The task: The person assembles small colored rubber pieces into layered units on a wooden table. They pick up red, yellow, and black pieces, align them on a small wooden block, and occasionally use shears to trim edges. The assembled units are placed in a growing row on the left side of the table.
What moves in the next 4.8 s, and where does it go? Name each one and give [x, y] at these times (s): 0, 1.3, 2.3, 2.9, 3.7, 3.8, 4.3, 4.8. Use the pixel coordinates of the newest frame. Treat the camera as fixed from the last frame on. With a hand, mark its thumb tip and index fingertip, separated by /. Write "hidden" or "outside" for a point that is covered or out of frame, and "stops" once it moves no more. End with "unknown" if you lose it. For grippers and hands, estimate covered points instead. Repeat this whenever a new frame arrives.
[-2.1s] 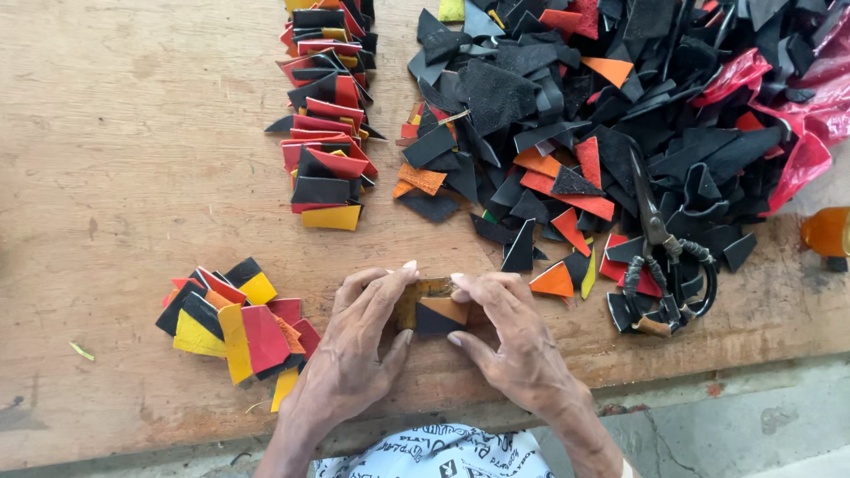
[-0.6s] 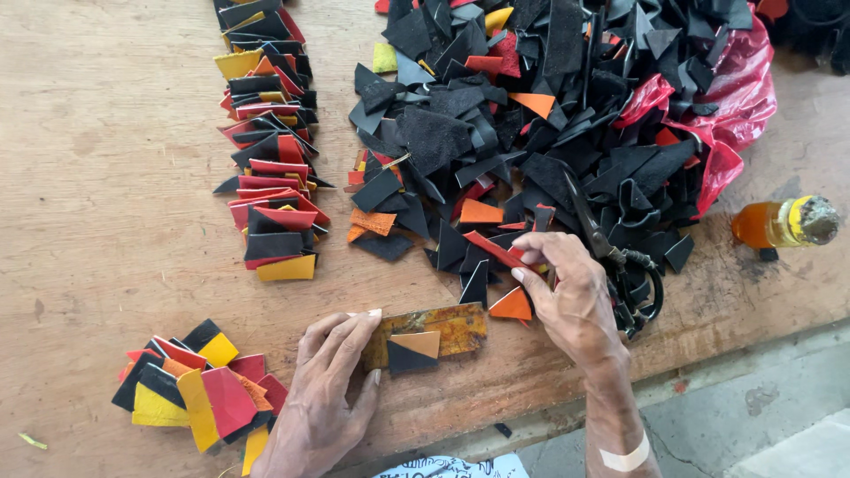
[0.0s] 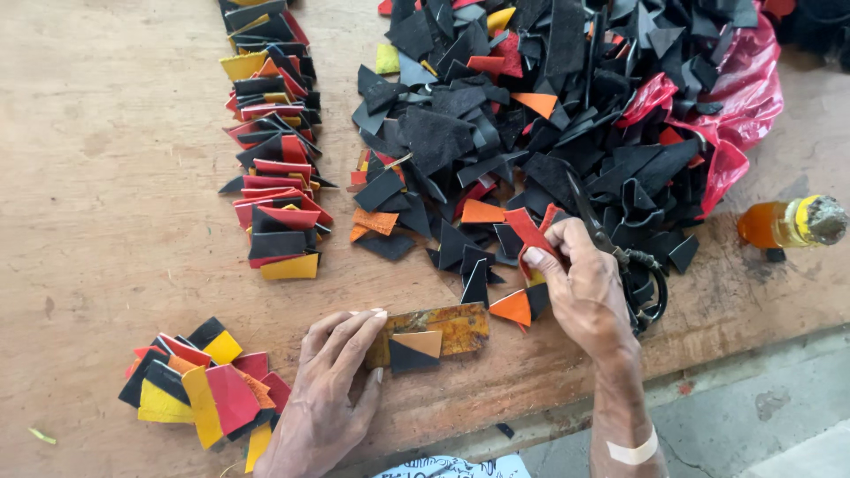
red tapered rubber piece: hidden hidden hidden [413, 208] [439, 228] [438, 237] [452, 225] [427, 251]
long orange-red rubber strip: [530, 235] [563, 287] stops
yellow rubber strip: hidden [370, 159] [370, 159] [399, 216] [428, 227] [422, 242] [393, 284] [393, 252]
salmon and orange rubber strips: hidden [369, 177] [369, 177] [388, 218] [377, 298] [356, 265] [361, 283] hidden
left hand: [376, 378]/[380, 312] [379, 371]/[383, 311] [382, 371]/[388, 317] [378, 293]/[342, 245] [389, 286]/[374, 285] [380, 267]/[370, 251] [385, 268]/[382, 251] [411, 212]/[407, 218]
right hand: [533, 250]/[548, 245] [540, 216]/[536, 197] [450, 185]/[442, 161] [421, 217]/[423, 198] [434, 212]/[424, 187] [432, 224]/[422, 198] [453, 205]/[448, 181] [439, 247]/[451, 240]

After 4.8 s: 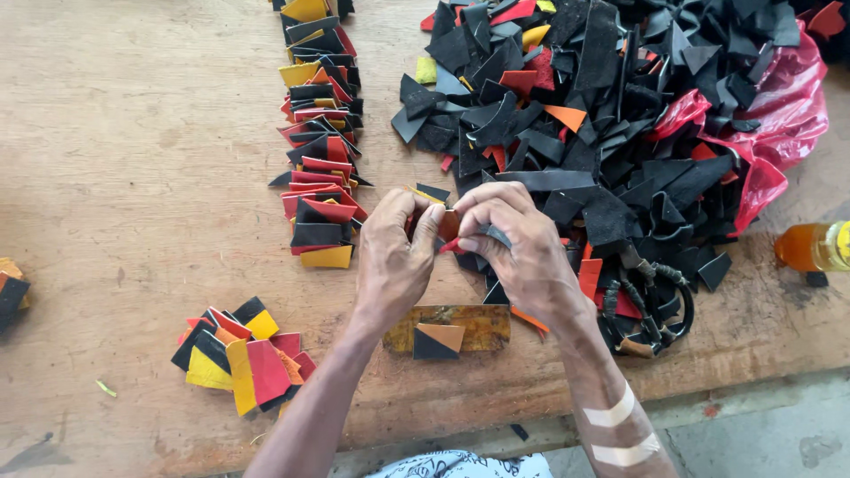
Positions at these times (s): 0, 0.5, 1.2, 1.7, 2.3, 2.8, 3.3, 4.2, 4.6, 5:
red tapered rubber piece: [452, 244] [480, 289] [442, 312] [437, 312] [435, 291] [424, 303] [436, 306] [445, 314] stops
yellow rubber strip: [420, 242] [422, 220] [423, 230] stops
brown rectangular rubber piece: [449, 224] [463, 198] stops
left hand: [439, 208]/[435, 214] [445, 211]/[427, 157] [429, 369]/[430, 342] [430, 365]/[429, 341] [430, 365]/[427, 341] [432, 367]/[428, 341] [431, 366]/[426, 342] [433, 370]/[415, 322] [426, 375]/[394, 307] [423, 376]/[393, 306]
right hand: [463, 242]/[474, 235] [484, 272]/[477, 252] [430, 295]/[423, 273] [422, 293]/[414, 279] [448, 284]/[446, 274] [435, 305]/[426, 278] [449, 300]/[449, 293] [482, 282]/[461, 270] [509, 324]/[505, 299] [526, 339]/[525, 318]

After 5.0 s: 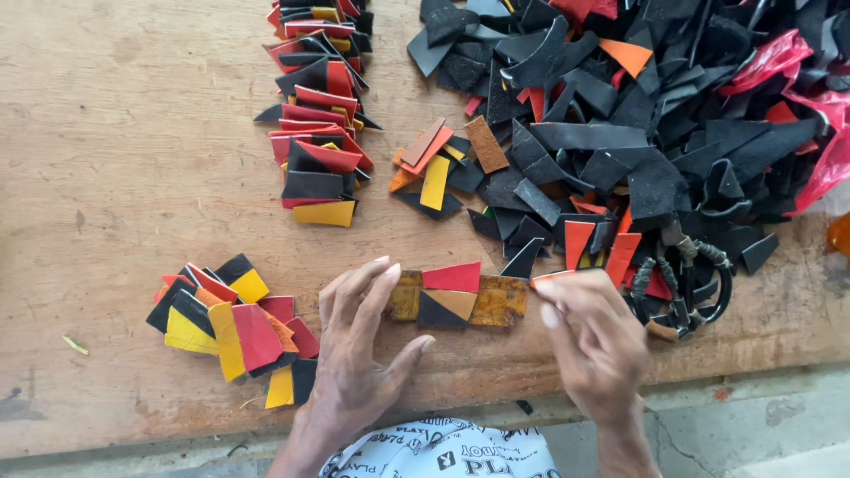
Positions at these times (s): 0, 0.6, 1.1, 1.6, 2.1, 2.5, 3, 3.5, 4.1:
black and tan joined rubber piece: [446, 308] [446, 308] [446, 308] [443, 302] [373, 252] [300, 245] [337, 183] [322, 189] [322, 189]
red tapered rubber piece: [452, 278] [452, 278] [452, 278] [454, 272] [474, 231] [428, 225] [386, 225] [314, 214] [323, 200]
left hand: [423, 342]/[393, 266] [416, 327]/[393, 265] [416, 331]/[394, 274] [442, 321]/[418, 276] [351, 272]/[340, 250] [293, 248]/[297, 200] [315, 198]/[328, 157] [225, 204]/[205, 161] [219, 225]/[201, 189]
right hand: [543, 311]/[545, 289] [554, 410]/[572, 437] [541, 435]/[556, 418] [461, 280]/[468, 253] [473, 242]/[483, 232] [432, 238]/[436, 217] [392, 232]/[388, 211] [324, 222]/[323, 201] [332, 202]/[341, 187]

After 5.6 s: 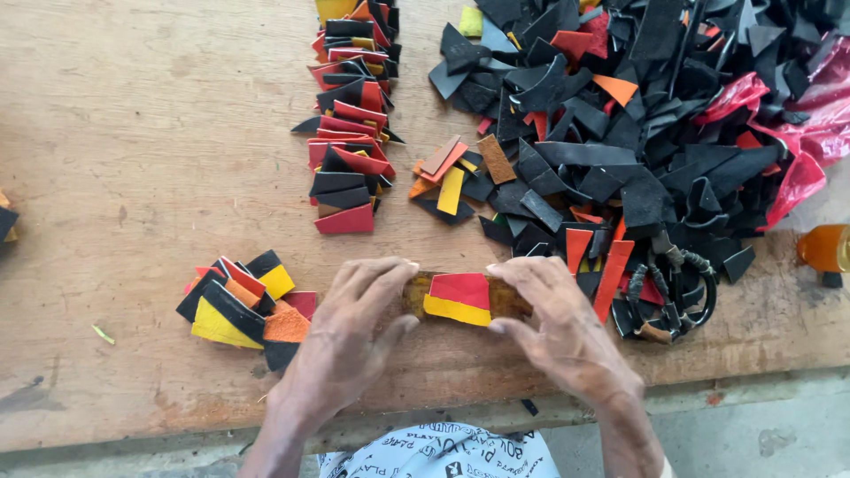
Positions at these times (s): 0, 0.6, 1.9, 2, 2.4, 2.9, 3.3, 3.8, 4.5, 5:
red and yellow joined rubber piece: [458, 297] [478, 311] stops
long dark gray rubber strip: [587, 154] [587, 154] [587, 154] [587, 154] [587, 154] [587, 154] [587, 154] [587, 154] [572, 157] [647, 181]
left hand: [408, 322]/[410, 264] [426, 334]/[451, 304] [428, 330]/[427, 262] [428, 329]/[427, 262] [430, 329]/[429, 259] [430, 326]/[433, 259] [430, 324]/[434, 257] stops
right hand: [491, 330]/[490, 264] [522, 299]/[508, 260] [506, 344]/[537, 257] [510, 342]/[536, 270] [630, 254]/[633, 244] [682, 229]/[690, 213] [620, 276]/[652, 249] [632, 259]/[639, 246] [579, 172]/[603, 136] [655, 130]/[659, 114]

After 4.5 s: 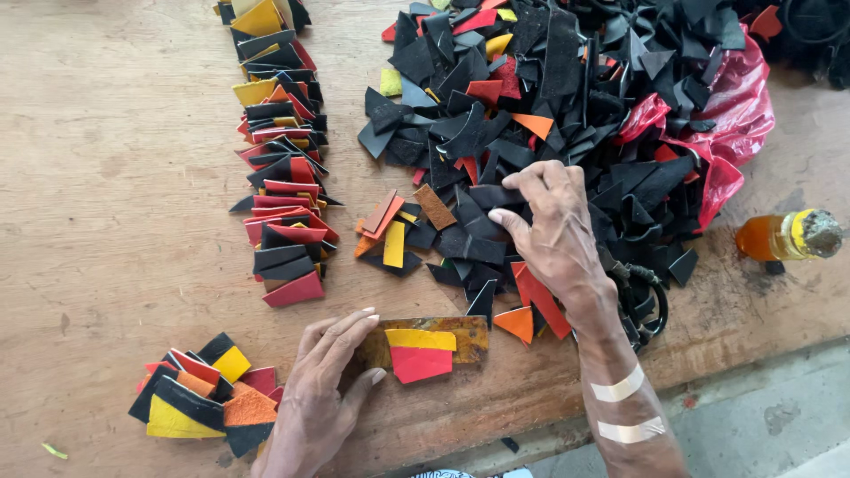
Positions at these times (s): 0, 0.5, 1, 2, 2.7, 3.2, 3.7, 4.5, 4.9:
brown rectangular rubber piece: [434, 207] [434, 207] [434, 207] [434, 207] [434, 207] [434, 207] [434, 207] [434, 207] [430, 189]
long dark gray rubber strip: [498, 197] [563, 210] [516, 240] [505, 240] [505, 240] [505, 240] hidden hidden hidden
black rubber strip: hidden hidden hidden [580, 138] [418, 318] [544, 214] hidden hidden hidden
left hand: [380, 380]/[373, 315] [378, 378]/[371, 317] [378, 380]/[373, 317] [356, 350]/[343, 313] [388, 326]/[386, 307] [376, 330]/[369, 300] [373, 331]/[368, 303] [371, 339]/[364, 309] [371, 339]/[366, 309]
right hand: [497, 215]/[509, 181] [554, 168]/[554, 154] [555, 205]/[547, 182] [583, 124]/[601, 132] [440, 317]/[436, 303] [539, 209]/[540, 186] [520, 226]/[543, 165] [486, 197]/[484, 178] [483, 205]/[486, 197]

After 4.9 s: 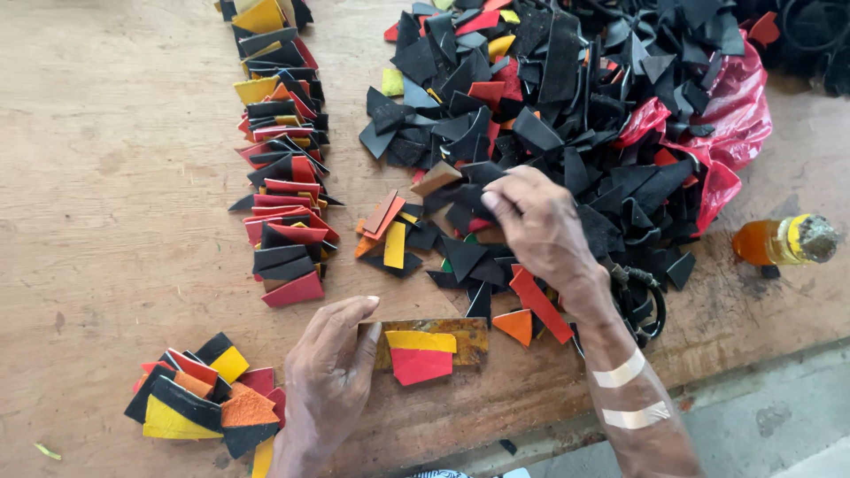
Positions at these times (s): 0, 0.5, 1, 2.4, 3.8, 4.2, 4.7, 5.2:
black tapered rubber piece: hidden hidden hidden hidden [529, 189] [436, 314] [428, 321] [417, 328]
left hand: [373, 330]/[369, 299] [372, 326]/[366, 296] [372, 324]/[367, 295] [375, 328]/[365, 296] [376, 320]/[371, 295] [373, 348]/[367, 323] [411, 390]/[395, 345] [422, 395]/[400, 346]
right hand: [489, 197]/[492, 189] [497, 198]/[484, 189] [531, 187]/[527, 178] [477, 265]/[468, 254] [534, 186]/[547, 179] [454, 305]/[452, 293] [450, 317]/[436, 297] [431, 332]/[420, 298]

